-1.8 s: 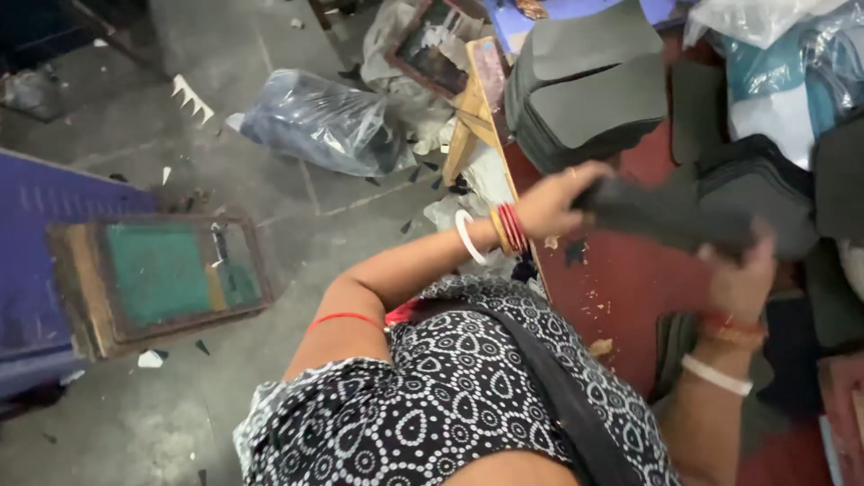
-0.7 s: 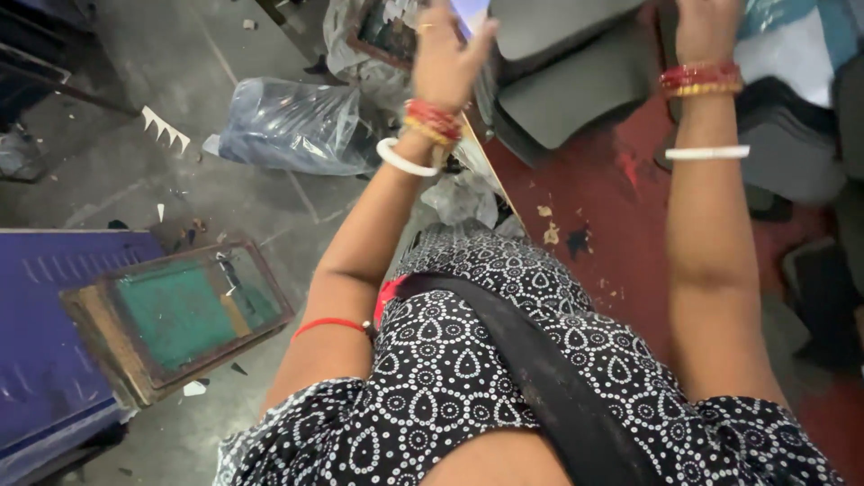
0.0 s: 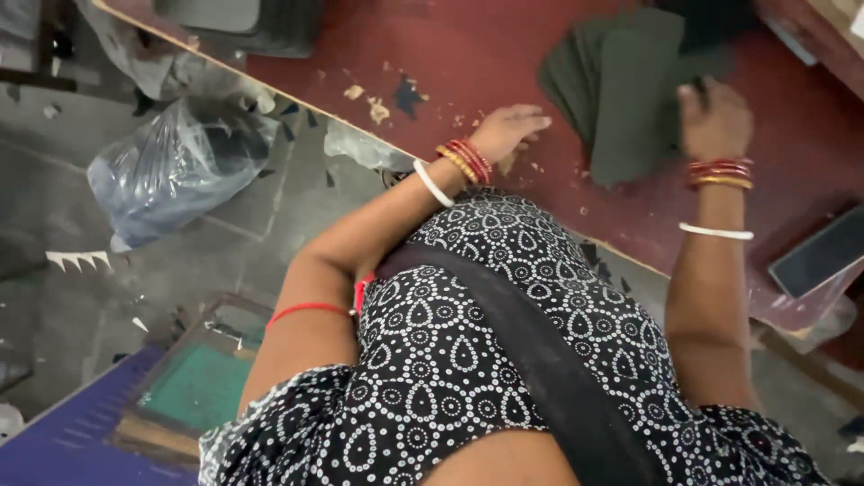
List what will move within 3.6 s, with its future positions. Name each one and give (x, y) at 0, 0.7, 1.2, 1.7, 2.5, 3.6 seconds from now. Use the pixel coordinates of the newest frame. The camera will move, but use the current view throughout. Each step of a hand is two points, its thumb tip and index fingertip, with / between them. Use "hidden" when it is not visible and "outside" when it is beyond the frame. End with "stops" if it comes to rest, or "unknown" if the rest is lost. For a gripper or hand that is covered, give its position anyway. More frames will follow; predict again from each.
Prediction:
stack of grey-green fabric panels: (621, 94) (574, 77) (547, 64) (535, 105) (519, 101) outside
left hand: (545, 119)/(544, 112) (545, 132)/(550, 114) (524, 125)/(508, 100) (499, 119)/(522, 43) (461, 122)/(456, 90) unknown
right hand: (690, 96)/(709, 80) (577, 104)/(607, 90) (568, 105)/(597, 72) (560, 120)/(550, 89) (575, 105)/(579, 70) (311, 27)/(304, 3)

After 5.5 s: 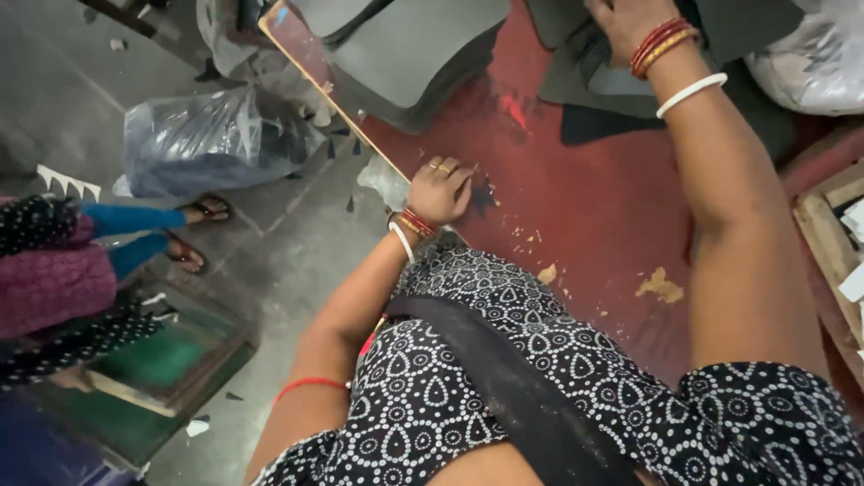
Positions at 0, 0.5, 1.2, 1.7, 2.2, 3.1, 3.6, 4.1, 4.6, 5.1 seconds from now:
mixed stack of green and black fabric panels: hidden hidden (467, 159) (434, 163) (407, 167) (388, 173) (423, 170) (421, 168) (399, 170) (374, 170)
grey-green fabric panel: hidden hidden hidden hidden (553, 156) (514, 164) (514, 164) hidden hidden hidden
left hand: (468, 183)/(471, 171) (469, 188)/(467, 176) (475, 194)/(480, 172) (445, 193)/(451, 173) (399, 193)/(409, 174) (402, 197)/(406, 176) (420, 185)/(434, 177) (414, 186)/(417, 164) (402, 186)/(407, 170) (362, 184)/(369, 167)

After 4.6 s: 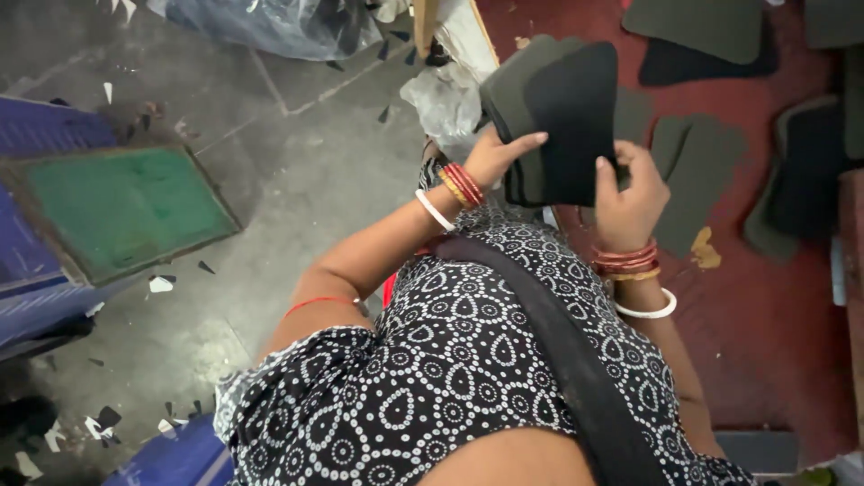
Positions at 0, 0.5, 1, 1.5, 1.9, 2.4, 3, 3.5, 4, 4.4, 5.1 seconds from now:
mixed stack of green and black fabric panels: (547, 121) (521, 111) (566, 132) (548, 137) (539, 132) (539, 110) (560, 131) (553, 130) (548, 114) (569, 108) (510, 86)
left hand: (540, 140)/(544, 122) (499, 121)/(507, 104) (547, 156)/(557, 136) (536, 160)/(545, 150) (525, 150)/(536, 140) (525, 135)/(535, 111) (551, 155)/(561, 138) (548, 148)/(562, 130) (532, 132)/(547, 117) (553, 138)/(568, 118) (502, 104)/(507, 81)
right hand: (601, 161)/(623, 141) (819, 223)/(862, 198) (620, 163)/(632, 140) (586, 182)/(591, 169) (600, 171)/(614, 161) (639, 148)/(655, 128) (559, 167)/(594, 141) (590, 166)/(606, 137) (722, 210)/(731, 191) (599, 140)/(630, 113) (629, 156)/(666, 122)

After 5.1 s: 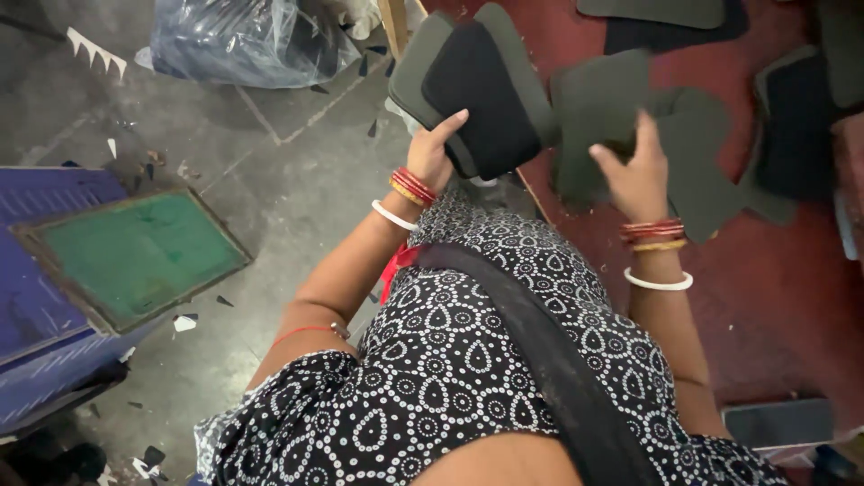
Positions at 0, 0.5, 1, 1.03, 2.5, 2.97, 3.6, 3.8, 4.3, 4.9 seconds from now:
mixed stack of green and black fabric panels: (470, 94) (521, 117) (491, 112) (485, 111) (476, 116) (511, 115) (540, 117) (514, 112) (497, 114) (530, 118)
left hand: (464, 114)/(466, 90) (523, 136)/(531, 116) (505, 140)/(507, 122) (493, 136)/(495, 118) (481, 129)/(485, 111) (526, 133)/(523, 118) (526, 135)/(535, 124) (502, 127)/(516, 118) (489, 114)/(489, 104) (515, 122)/(526, 109)
right hand: (598, 146)/(628, 107) (610, 157)/(637, 153) (596, 142)/(607, 139) (599, 141)/(610, 137) (569, 154)/(584, 128) (589, 156)/(611, 164) (557, 149)/(591, 108) (544, 161)/(548, 133) (599, 151)/(634, 112) (667, 162)/(677, 154)

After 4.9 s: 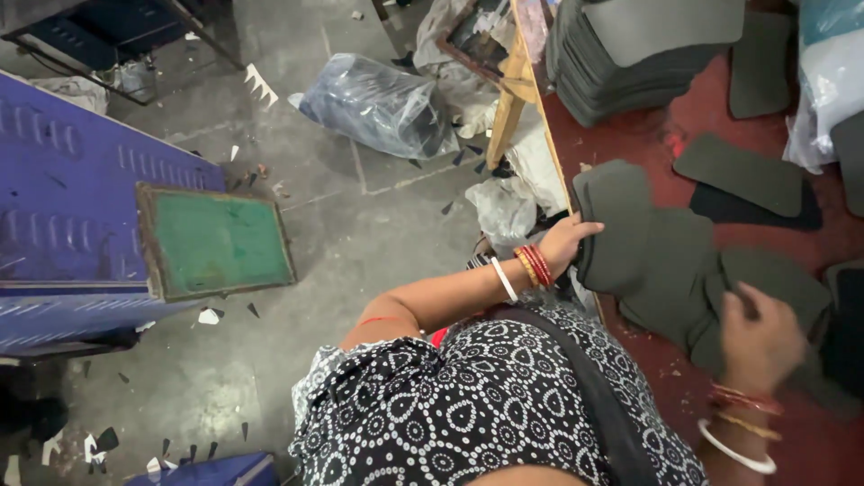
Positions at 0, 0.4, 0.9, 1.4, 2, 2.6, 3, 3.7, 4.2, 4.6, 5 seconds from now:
mixed stack of green and black fabric panels: (612, 227) (613, 212) (605, 218) (614, 207) (603, 194) (635, 219) (602, 216) hidden hidden hidden hidden
grey-green fabric panel: (738, 173) (738, 173) (738, 173) (738, 173) (738, 173) (738, 173) (738, 173) (738, 173) (738, 173) (779, 217) (681, 279)
left hand: (598, 225)/(609, 219) (599, 228)/(610, 217) (596, 213)/(605, 206) (613, 227)/(616, 218) (581, 189)/(589, 195) (615, 226)/(626, 219) (584, 222)/(594, 215) (603, 237)/(614, 217) (581, 234)/(592, 229) (563, 224)/(572, 221) (604, 271)/(609, 273)
right hand: (732, 302)/(743, 298) (642, 248)/(664, 231) (668, 269)/(684, 250) (666, 257)/(678, 257) (764, 295)/(775, 286) (666, 255)/(696, 231) (632, 255)/(647, 236) (702, 305)/(721, 300) (735, 287)/(749, 277) (758, 226)/(762, 209) (715, 308)/(711, 286)

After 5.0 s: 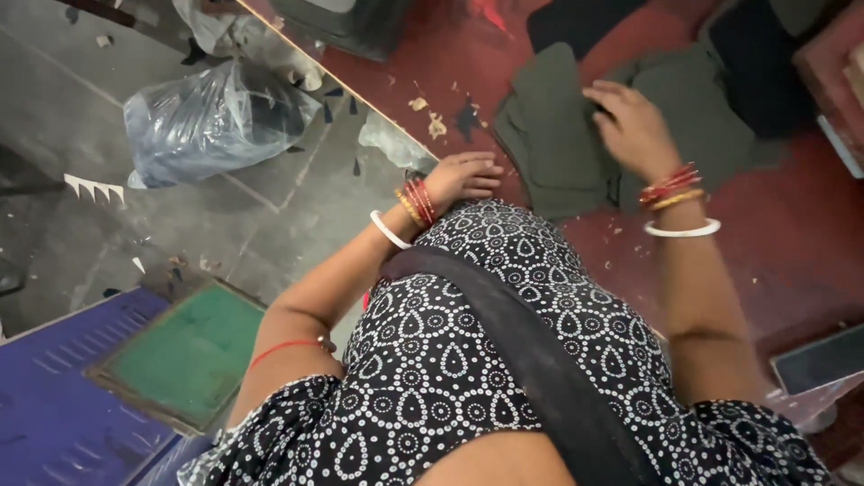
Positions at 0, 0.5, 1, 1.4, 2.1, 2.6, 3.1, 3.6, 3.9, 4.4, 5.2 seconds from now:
grey-green fabric panel: (556, 115) (508, 128) (508, 128) (508, 128) (508, 128) (508, 128) (508, 128) (508, 128) (508, 128) (508, 128) hidden
black fabric panel: (581, 19) (587, 16) (573, 36) hidden hidden hidden hidden hidden hidden hidden hidden
stack of black fabric panels: (759, 65) (759, 65) (759, 65) (759, 65) (689, 33) (684, 59) (743, 66) (713, 82) (736, 70) (717, 91) (460, 112)
left hand: (485, 160)/(495, 155) (468, 164)/(475, 154) (466, 167)/(468, 145) (444, 114)/(448, 105) (430, 120)/(431, 107) (435, 114)/(434, 103) (437, 118)/(437, 106) (439, 116)/(440, 103) (437, 115)/(438, 105) (435, 120)/(436, 110) (512, 137)/(512, 96)
right hand: (595, 124)/(578, 107) (576, 29)/(555, 1) (578, 24)/(578, 9) (710, 148)/(675, 140) (678, 31)/(726, 45) (684, 61)/(727, 79) (766, 43)/(763, 49) (737, 93)/(752, 64) (758, 80)/(773, 49) (748, 105)/(762, 85) (498, 121)/(507, 62)

